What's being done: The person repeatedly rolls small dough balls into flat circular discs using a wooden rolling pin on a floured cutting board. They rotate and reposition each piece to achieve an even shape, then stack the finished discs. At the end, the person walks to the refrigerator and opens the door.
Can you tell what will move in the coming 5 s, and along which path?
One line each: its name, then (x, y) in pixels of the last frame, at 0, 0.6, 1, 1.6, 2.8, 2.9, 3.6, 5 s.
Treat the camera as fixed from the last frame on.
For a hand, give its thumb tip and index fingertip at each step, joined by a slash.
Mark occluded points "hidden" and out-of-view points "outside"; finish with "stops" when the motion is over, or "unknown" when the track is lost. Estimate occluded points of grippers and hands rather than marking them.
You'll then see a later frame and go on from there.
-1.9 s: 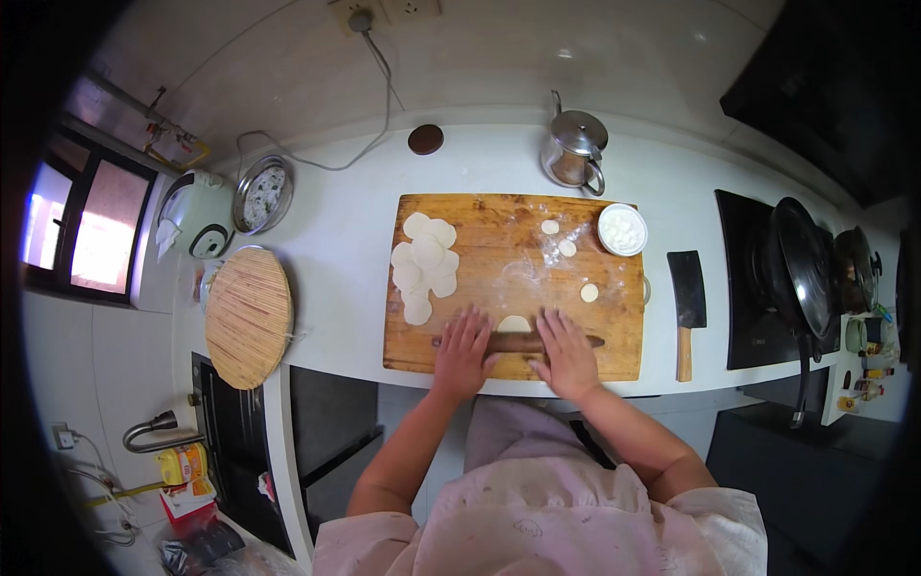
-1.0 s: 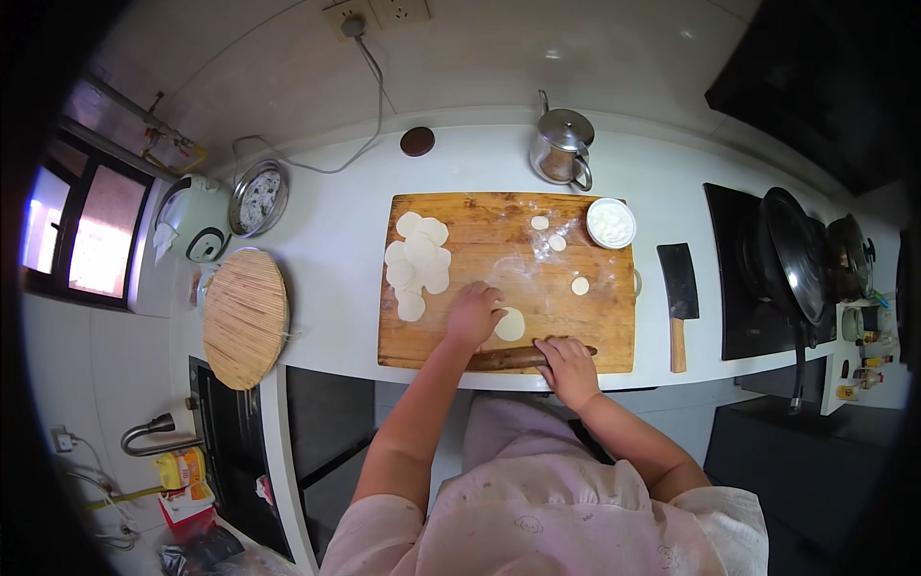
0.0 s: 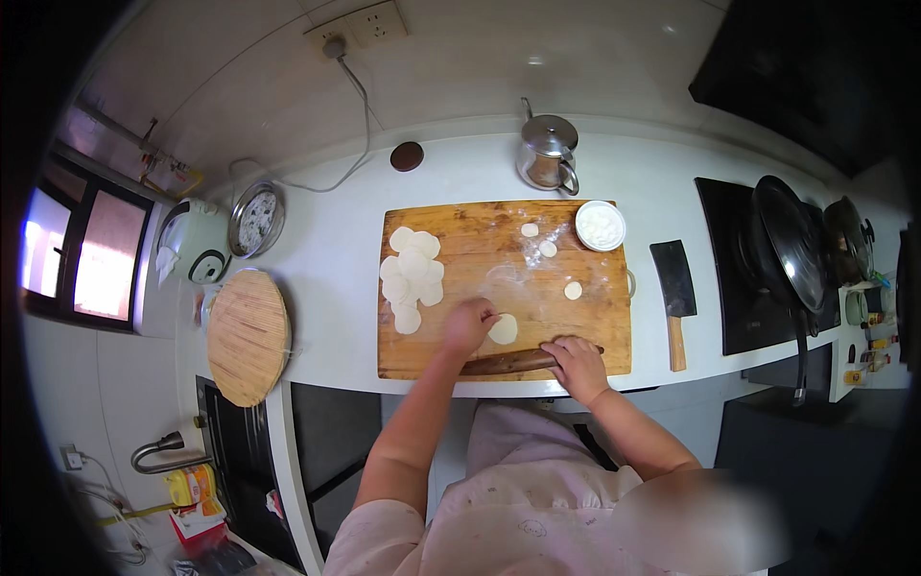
wooden rolling pin: (517, 360) (536, 347) (542, 348) (537, 349) (535, 348) (534, 348) (535, 351) (525, 299)
small dough piece: (548, 248) (548, 248) (544, 247) (507, 285) (494, 271) (494, 271) hidden (527, 311)
left hand: (493, 314)/(487, 310) (531, 277)/(531, 257) (542, 261)/(545, 253) (520, 314)/(520, 279) (490, 291)/(490, 267) (493, 293)/(492, 267) (519, 339)/(534, 308) (497, 292)/(488, 259)
right hand: (553, 368)/(544, 347) (564, 360)/(563, 334) (562, 361)/(562, 335) (563, 360)/(562, 335) (563, 359)/(562, 334) (563, 359)/(562, 334) (565, 359)/(562, 335) (548, 291)/(560, 256)

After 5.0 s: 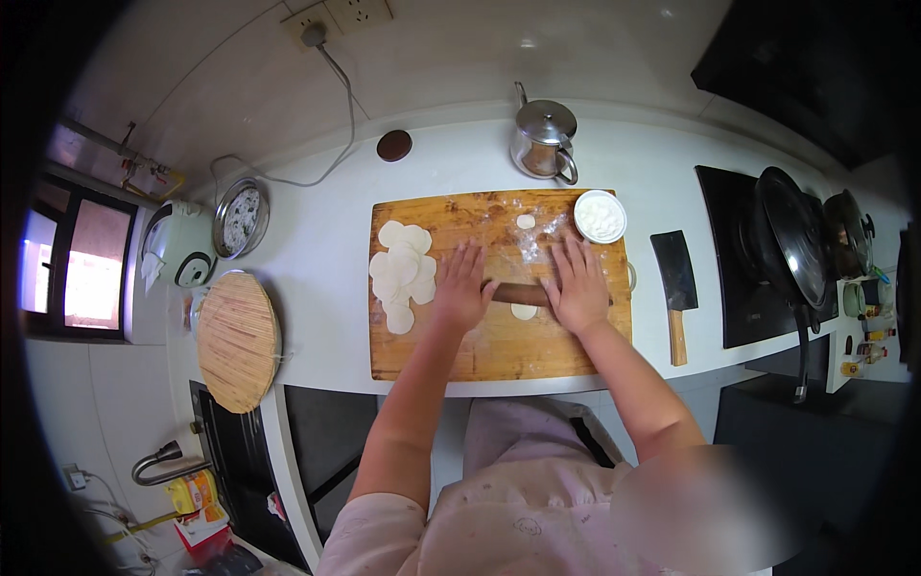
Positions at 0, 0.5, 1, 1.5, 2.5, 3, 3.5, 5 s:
wooden rolling pin: (521, 294) (521, 338) (524, 349) (514, 318) (511, 338) (513, 334) (514, 357) (511, 351)
small dough piece: (524, 307) (524, 308) (515, 317) (508, 318) (508, 318) (508, 318) (507, 330) (503, 332)
left hand: (492, 287)/(481, 252) (522, 305)/(523, 287) (502, 327)/(510, 314) (488, 334)/(474, 295) (488, 363)/(466, 322) (493, 341)/(485, 307) (498, 346)/(495, 326) (499, 350)/(502, 319)
right hand: (545, 286)/(557, 249) (547, 354)/(545, 327) (553, 363)/(546, 339) (536, 322)/(535, 288) (531, 354)/(533, 308) (536, 352)/(542, 312) (541, 370)/(531, 347) (532, 380)/(535, 339)

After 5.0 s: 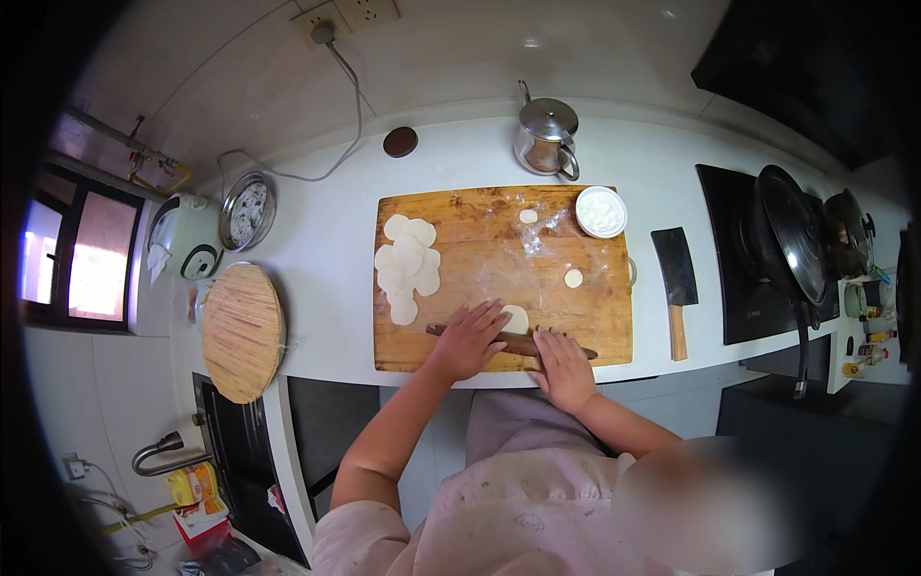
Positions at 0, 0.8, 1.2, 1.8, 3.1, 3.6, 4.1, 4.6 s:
wooden rolling pin: (512, 343) (494, 337) (495, 330) (502, 334) (530, 339) stops
small dough piece: (573, 278) (573, 278) (573, 278) (573, 278) (576, 280) (518, 249) (519, 261) (521, 272)
left hand: (501, 343)/(504, 312) (476, 332)/(460, 298) (480, 326)/(459, 290) (492, 318)/(480, 287) (563, 286)/(573, 275) (519, 264)/(521, 254) (523, 287)/(516, 246) (516, 287)/(518, 264)
right hand: (533, 372)/(537, 332) (520, 336)/(514, 306) (519, 326)/(517, 288) (533, 334)/(532, 299) (563, 349)/(557, 323) stops

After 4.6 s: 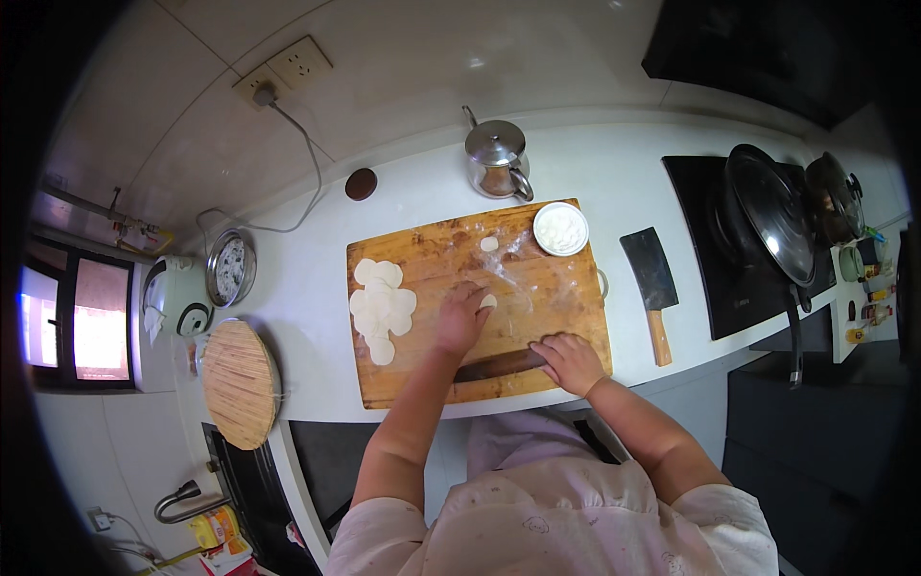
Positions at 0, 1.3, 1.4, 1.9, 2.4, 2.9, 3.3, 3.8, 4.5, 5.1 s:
wooden rolling pin: (502, 363) (503, 363) (505, 364) (508, 341) (506, 331) (499, 327) (505, 358) (504, 358) (521, 370) (514, 321)
small dough piece: (488, 301) hidden hidden (506, 325) (506, 325) (506, 325) (509, 327) (473, 302) (518, 336) (518, 336)
left hand: (489, 313)/(488, 291) (501, 315)/(499, 279) (511, 335)/(520, 300) (475, 359)/(468, 323) (486, 352)/(467, 312) (479, 331)/(465, 302) (510, 322)/(508, 308) (467, 328)/(473, 306) (500, 359)/(510, 323) (494, 331)/(468, 296)
right hand: (543, 368)/(533, 345) (542, 368)/(532, 345) (543, 368)/(533, 345) (550, 346)/(542, 322) (535, 335)/(532, 296) (530, 327)/(529, 292) (538, 367)/(528, 345) (538, 368)/(528, 345) (557, 368)/(543, 350) (535, 313)/(534, 281)

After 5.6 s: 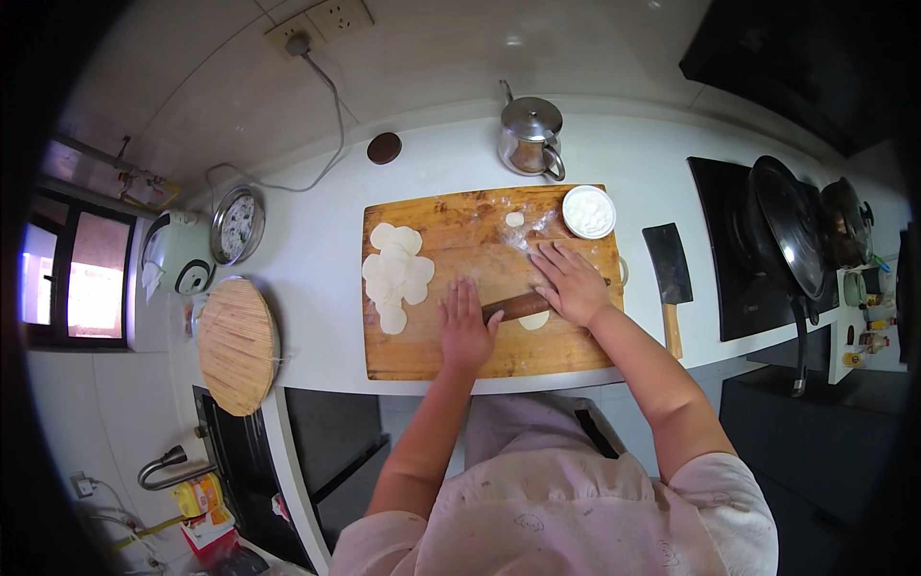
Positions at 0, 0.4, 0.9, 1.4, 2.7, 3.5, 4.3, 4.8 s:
wooden rolling pin: (521, 305) (530, 309) (540, 345) (548, 359) (545, 335) (529, 326) (529, 344) (522, 340)
left hand: (499, 322)/(471, 287) (509, 322)/(487, 282) (526, 355)/(515, 318) (533, 316)/(528, 306) (495, 346)/(489, 304) (502, 344)/(488, 303) (525, 335)/(530, 307) (497, 347)/(491, 313)
right hand: (541, 294)/(537, 260) (556, 306)/(562, 266) (569, 358)/(565, 329) (577, 370)/(570, 350) (574, 348)/(567, 325) (548, 337)/(554, 295) (552, 362)/(545, 337) (546, 359)/(539, 329)

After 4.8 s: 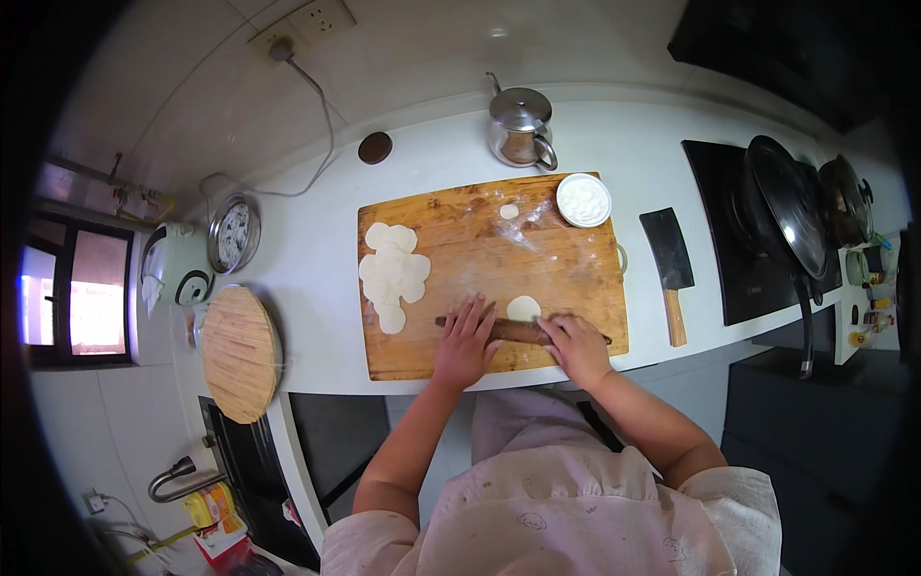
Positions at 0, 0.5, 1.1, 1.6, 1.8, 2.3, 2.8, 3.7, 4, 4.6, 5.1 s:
wooden rolling pin: (524, 331) (522, 311) (526, 317) (531, 338) stops
small dough piece: (524, 310) (524, 310) (524, 310) (528, 314) (527, 316) (415, 269) stops
small dough piece: (508, 212) (508, 212) (508, 212) (508, 212) (508, 212) (508, 212) (508, 212) (503, 227) (503, 230) (519, 275) (520, 258)
left hand: (499, 340)/(490, 306) (502, 315)/(487, 277) (511, 294)/(499, 268) (519, 305)/(511, 299) (520, 308)/(513, 304) (460, 282)/(458, 274) (490, 225)/(488, 213) (521, 269)/(514, 223) (526, 272)/(514, 224) (516, 292)/(516, 262) (508, 273)/(508, 259)
right hand: (549, 350)/(540, 320) (542, 319)/(548, 279) (551, 331)/(555, 294) (559, 344)/(556, 319) stops

